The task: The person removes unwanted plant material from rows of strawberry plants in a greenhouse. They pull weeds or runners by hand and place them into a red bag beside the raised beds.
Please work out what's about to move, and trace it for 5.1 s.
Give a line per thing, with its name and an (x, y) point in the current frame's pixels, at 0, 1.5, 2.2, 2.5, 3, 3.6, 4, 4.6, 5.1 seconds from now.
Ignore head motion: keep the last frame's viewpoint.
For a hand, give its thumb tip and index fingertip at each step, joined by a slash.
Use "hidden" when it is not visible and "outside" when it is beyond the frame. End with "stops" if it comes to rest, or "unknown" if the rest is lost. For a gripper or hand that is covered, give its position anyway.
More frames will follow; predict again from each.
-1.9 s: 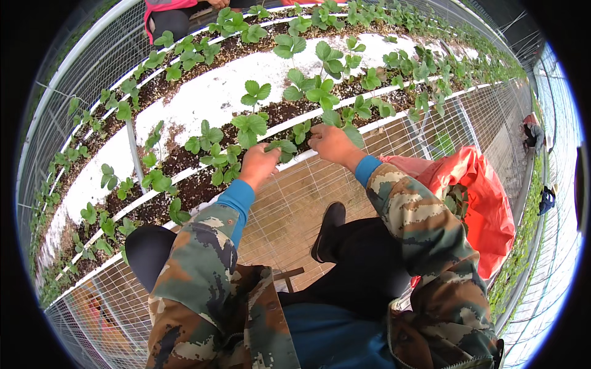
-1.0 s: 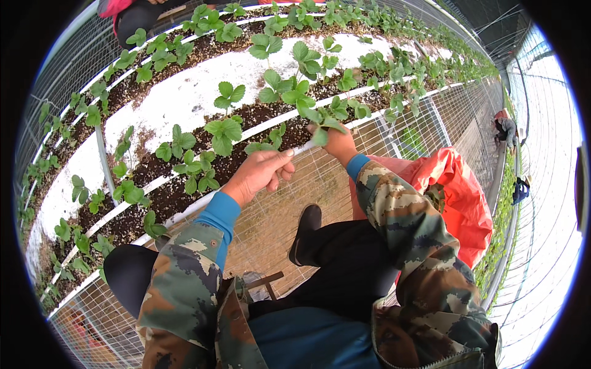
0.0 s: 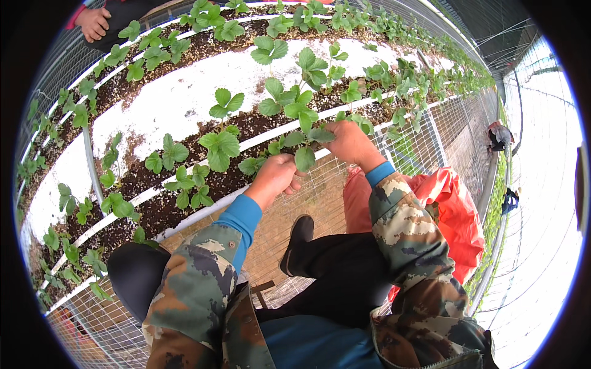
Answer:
bunch of strawberry leaves with long stems: (270, 54) (270, 54) (270, 54) (269, 55) (266, 65) (289, 74) (277, 66) (241, 48) (292, 70)
left hand: (300, 159)/(303, 168) (241, 130)/(248, 129) (258, 126)/(255, 119) (257, 110)/(260, 106) (255, 115)/(256, 111) (267, 125)/(265, 124) (270, 108)/(267, 111) (248, 91)/(249, 96) (266, 116)/(269, 119)
right hand: (321, 140)/(321, 137) (318, 102)/(319, 107) (294, 117)/(296, 115) (297, 112)/(297, 113) (286, 120)/(286, 115) (291, 118)/(290, 114) (290, 118)/(290, 117) (295, 99)/(291, 101) (292, 99)/(288, 102)

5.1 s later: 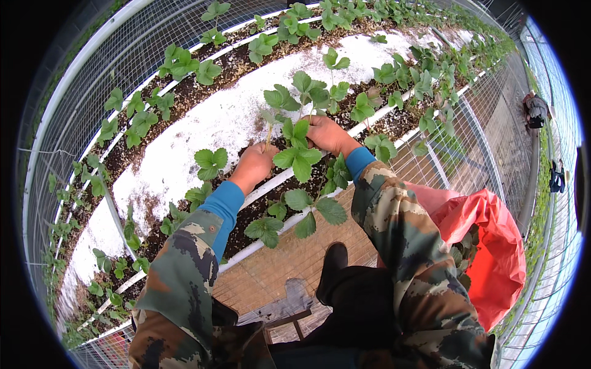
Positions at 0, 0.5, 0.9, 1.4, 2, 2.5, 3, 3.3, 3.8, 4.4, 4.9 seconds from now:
bunch of strawberry leaves with long stems: (277, 109) (278, 121) (282, 119) (233, 83) (274, 120) (268, 122) (282, 115) (252, 106) (233, 158) (468, 220) (460, 248)
broad strawberry leaf sprig: (310, 90) (310, 90) (310, 90) (310, 90) (310, 90) (272, 93) (314, 85) (329, 45) (201, 196) (483, 238) (465, 251)
left hand: (273, 152)/(278, 154) (275, 154)/(275, 152) (275, 154)/(274, 150) (224, 127)/(238, 144) (273, 157)/(272, 157) (278, 160)/(276, 153) (287, 154)/(284, 146) (256, 133)/(267, 140) (243, 213)/(252, 223) (475, 299)/(466, 234) (176, 280)/(195, 279)
right hand: (297, 128)/(296, 130) (296, 133)/(291, 133) (295, 132)/(290, 132) (298, 129)/(298, 125) (312, 140)/(308, 131) (279, 138)/(282, 135) (293, 112)/(289, 113) (302, 98)/(304, 105) (255, 285)/(270, 267) outside (420, 288)/(426, 268)

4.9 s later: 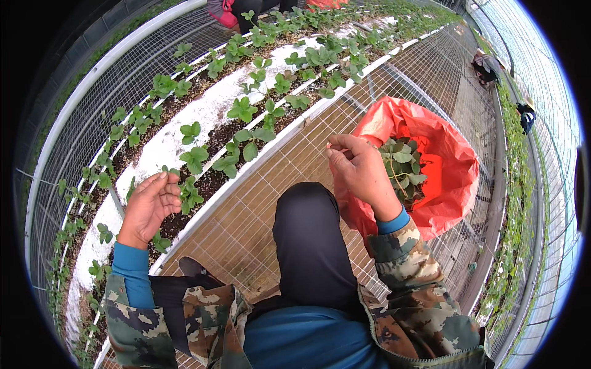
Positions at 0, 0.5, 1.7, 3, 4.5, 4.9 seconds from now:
large three-lobed strawberry leaf with stem: (253, 139) (253, 139) (253, 139) (246, 166) (201, 143) (177, 174)
left hand: (163, 174)/(175, 179) (209, 217)/(208, 209) (212, 264)/(209, 246) (259, 134)/(256, 134) (223, 97)/(228, 103) (165, 105)/(173, 106)
right hand: (332, 154)/(333, 142) (305, 121)/(314, 121) (284, 147)/(283, 142) (274, 136)/(271, 127) (279, 129)/(277, 125) (354, 99)/(346, 92)

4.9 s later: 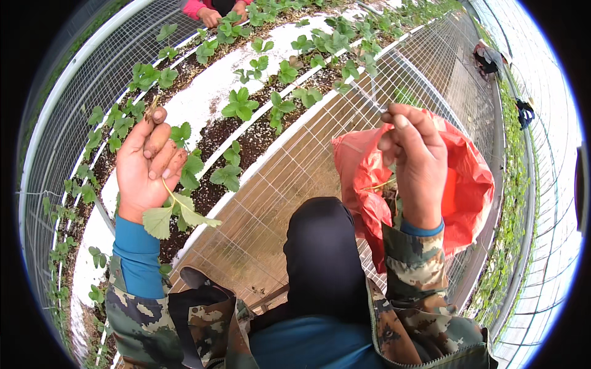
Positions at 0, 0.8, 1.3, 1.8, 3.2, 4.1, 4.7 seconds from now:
left hand: (149, 115)/(159, 117) (185, 239)/(192, 239) (236, 272)/(228, 266) (249, 272)/(247, 266) (184, 206)/(170, 199) (155, 192)/(158, 189) (196, 207)/(184, 200)
right hand: (402, 119)/(392, 107) (262, 179)/(264, 169) (194, 174)/(182, 154) (231, 147)/(230, 143) (199, 195)/(199, 193) (200, 213)/(210, 198) (200, 197)/(199, 188)

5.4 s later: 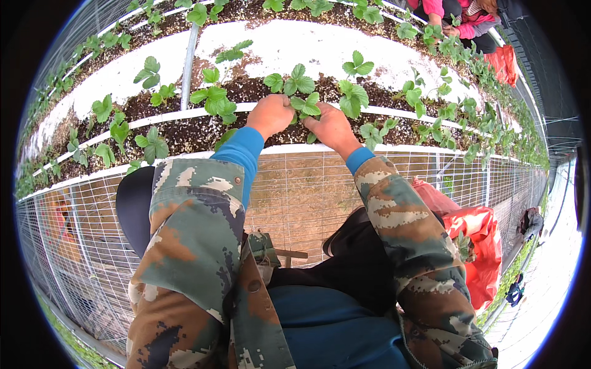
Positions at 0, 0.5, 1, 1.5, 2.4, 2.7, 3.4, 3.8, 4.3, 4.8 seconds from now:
left hand: (292, 108)/(288, 110) (289, 114)/(291, 110) (296, 125)/(293, 121) (277, 99)/(276, 101) (283, 104)/(278, 102) (278, 108)/(273, 109) (295, 109)/(290, 103) (300, 110)/(294, 103) (297, 108)/(292, 110) (289, 116)/(277, 117)
right hand: (304, 120)/(306, 108) (307, 119)/(312, 115) (308, 119)/(310, 114) (319, 110)/(321, 116) (305, 109)/(305, 107) (312, 103)/(314, 110) (308, 114)/(309, 105) (321, 108)/(313, 106) (302, 122)/(310, 120) (302, 123)/(306, 120)

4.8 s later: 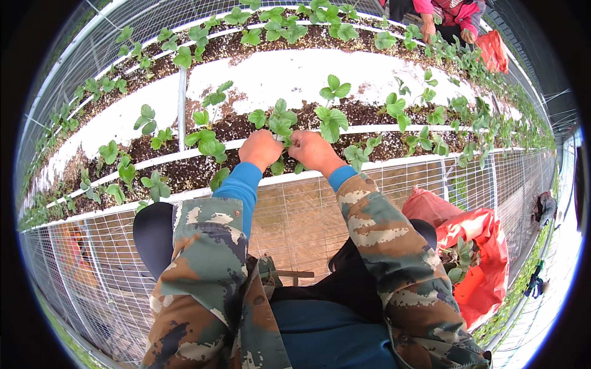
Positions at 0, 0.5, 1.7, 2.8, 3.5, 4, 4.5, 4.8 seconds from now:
small light green strawberry leaf: (282, 131) (255, 87) hidden hidden hidden hidden hidden hidden
left hand: (279, 146)/(268, 147) (261, 102)/(262, 113) (469, 274)/(464, 228) (201, 133)/(198, 137) (215, 137)/(215, 135) (215, 133)/(210, 131) (138, 102)/(143, 104) (111, 155)/(115, 157)
right hand: (290, 151)/(295, 147) (310, 110)/(307, 120) (468, 315)/(470, 310) (216, 119)/(223, 123) (219, 121)/(223, 126) (220, 122)/(221, 123) (277, 120)/(274, 118) (328, 175)/(325, 174)

